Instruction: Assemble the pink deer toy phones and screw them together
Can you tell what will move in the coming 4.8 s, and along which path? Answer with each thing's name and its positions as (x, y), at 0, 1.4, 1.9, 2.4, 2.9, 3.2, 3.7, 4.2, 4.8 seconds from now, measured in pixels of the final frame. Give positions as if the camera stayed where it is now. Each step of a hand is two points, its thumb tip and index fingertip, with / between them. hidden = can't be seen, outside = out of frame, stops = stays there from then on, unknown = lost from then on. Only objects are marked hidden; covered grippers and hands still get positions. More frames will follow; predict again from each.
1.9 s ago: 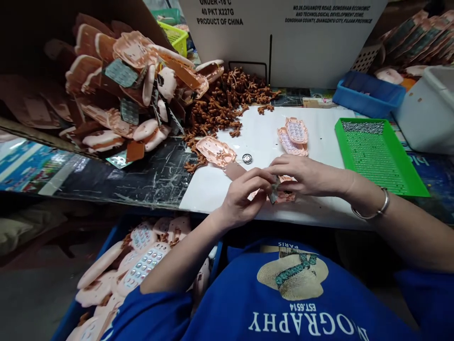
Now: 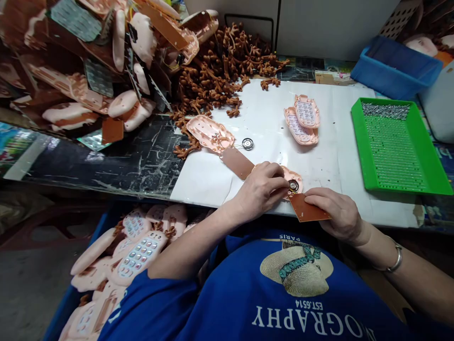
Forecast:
pink toy phone back shell: (289, 182) (289, 186) (289, 186) (288, 188) (288, 191) (288, 191) (287, 191) (276, 185) (299, 195)
green and brown circuit board: (309, 207) (307, 173) (306, 174) (299, 172) (296, 170) (295, 170) (291, 170) (284, 174) (297, 192)
left hand: (290, 187)/(290, 190) (289, 189)/(290, 190) (291, 190)/(291, 189) (290, 190)/(294, 189) (291, 190)/(293, 189) (291, 190)/(294, 188) (291, 190)/(293, 188) (270, 193)/(268, 164) (303, 209)/(294, 163)
right hand: (314, 209)/(303, 200) (306, 176)/(306, 174) (305, 176)/(303, 173) (300, 174)/(296, 168) (298, 172)/(294, 169) (297, 172)/(289, 162) (295, 172)/(284, 162) (288, 172)/(283, 170) (306, 190)/(295, 185)

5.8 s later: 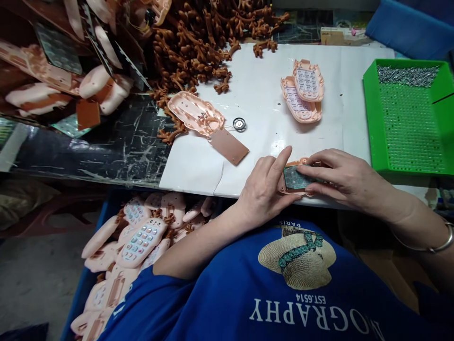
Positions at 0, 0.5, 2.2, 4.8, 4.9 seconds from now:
pink toy phone back shell: (298, 178) (298, 179) (310, 175) (336, 180) (335, 180)
green and brown circuit board: (298, 177) (298, 178) (306, 171) (333, 178) (332, 179)
left hand: (306, 195)/(297, 146) (307, 200)/(306, 165) (300, 187)/(310, 179) (334, 190)/(331, 189) (332, 190)/(330, 188)

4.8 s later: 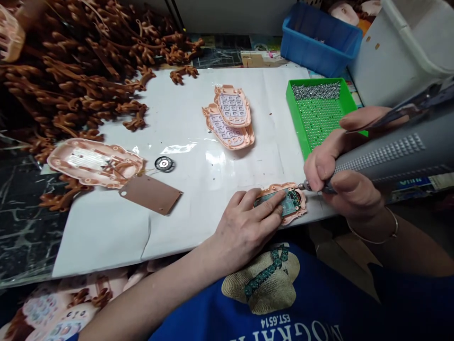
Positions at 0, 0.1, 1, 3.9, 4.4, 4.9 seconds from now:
pink toy phone back shell: (281, 205) (281, 205) (275, 206) (242, 214) stops
green and brown circuit board: (278, 204) (278, 204) (271, 204) (242, 212) stops
left hand: (280, 217)/(279, 214) (279, 217)/(279, 214) (262, 218)/(278, 208) (199, 210)/(193, 180) (126, 97)/(113, 83) (106, 114)/(128, 123)

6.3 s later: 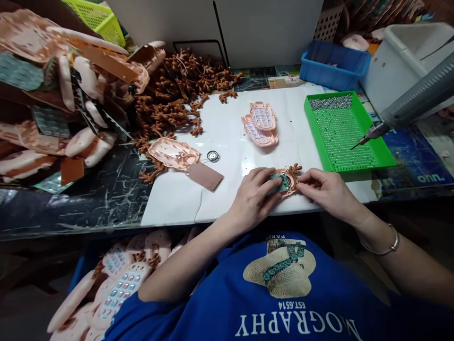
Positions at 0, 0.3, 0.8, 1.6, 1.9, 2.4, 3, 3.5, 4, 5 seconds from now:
pink toy phone back shell: (282, 186) (281, 185) (283, 184) (284, 186) (281, 184) (281, 169) (290, 125) (262, 109) (259, 113) (288, 201)
green and brown circuit board: (279, 184) (278, 183) (280, 183) (280, 185) (278, 184) (277, 170) hidden hidden hidden hidden
pink toy phone front shell with keypad: (262, 116) (262, 116) (262, 116) (262, 116) (262, 116) (262, 116) (262, 116) (261, 122) (261, 125) hidden
brown plastic antler: (294, 170) (293, 170) hidden hidden hidden (286, 141) hidden hidden hidden (269, 177)
brown plastic antler: hidden hidden hidden hidden hidden (295, 141) hidden hidden hidden (293, 168)
right hand: (296, 184)/(298, 187) (299, 181)/(298, 180) (289, 173)/(285, 172) (289, 172)/(284, 172) (291, 171)/(284, 168) (291, 193)/(293, 160) (283, 136)/(291, 110) (254, 108)/(269, 95) (250, 118)/(263, 104) (290, 185)/(289, 174)

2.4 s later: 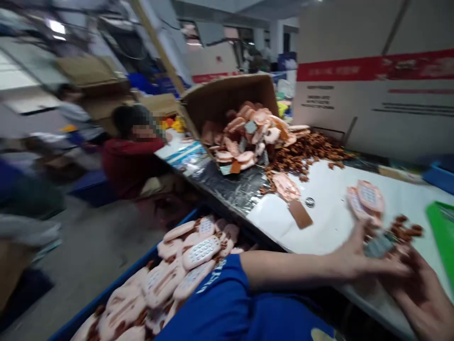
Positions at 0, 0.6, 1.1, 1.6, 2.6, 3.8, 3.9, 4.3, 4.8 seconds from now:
pink toy phone back shell: (383, 248) (408, 214) (370, 184) (364, 186) (389, 287) (367, 274) (374, 273) (392, 289) (414, 303)
brown plastic antler: (399, 225) hidden hidden hidden (370, 247) (369, 238) (391, 244) (418, 267) (427, 266)
brown plastic antler: (414, 232) hidden hidden hidden (406, 256) (399, 258) (420, 269) (448, 299) outside
right hand: (389, 282)/(402, 249) (397, 220)/(410, 200) (363, 181)/(381, 176) (353, 186)/(369, 180) (399, 272)/(395, 259) unknown

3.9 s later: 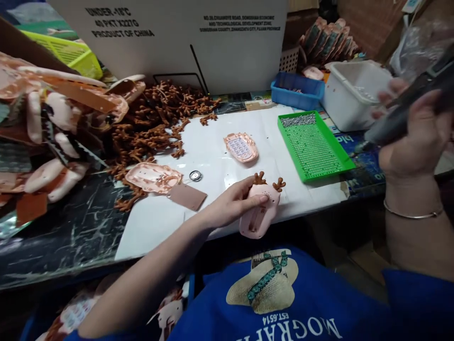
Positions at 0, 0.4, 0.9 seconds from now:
pink toy phone back shell: (259, 210) (275, 208) (285, 205)
gray electric screwdriver: (410, 109) (407, 85) (377, 104)
brown plastic antler: (260, 178) (281, 180) (285, 176)
brown plastic antler: (279, 184) (297, 189) (304, 182)
left hand: (270, 197)/(269, 192) (294, 200)/(288, 195) (296, 193)/(297, 194)
right hand: (414, 91)/(406, 81) (358, 127)/(371, 95) (354, 126)/(368, 112)

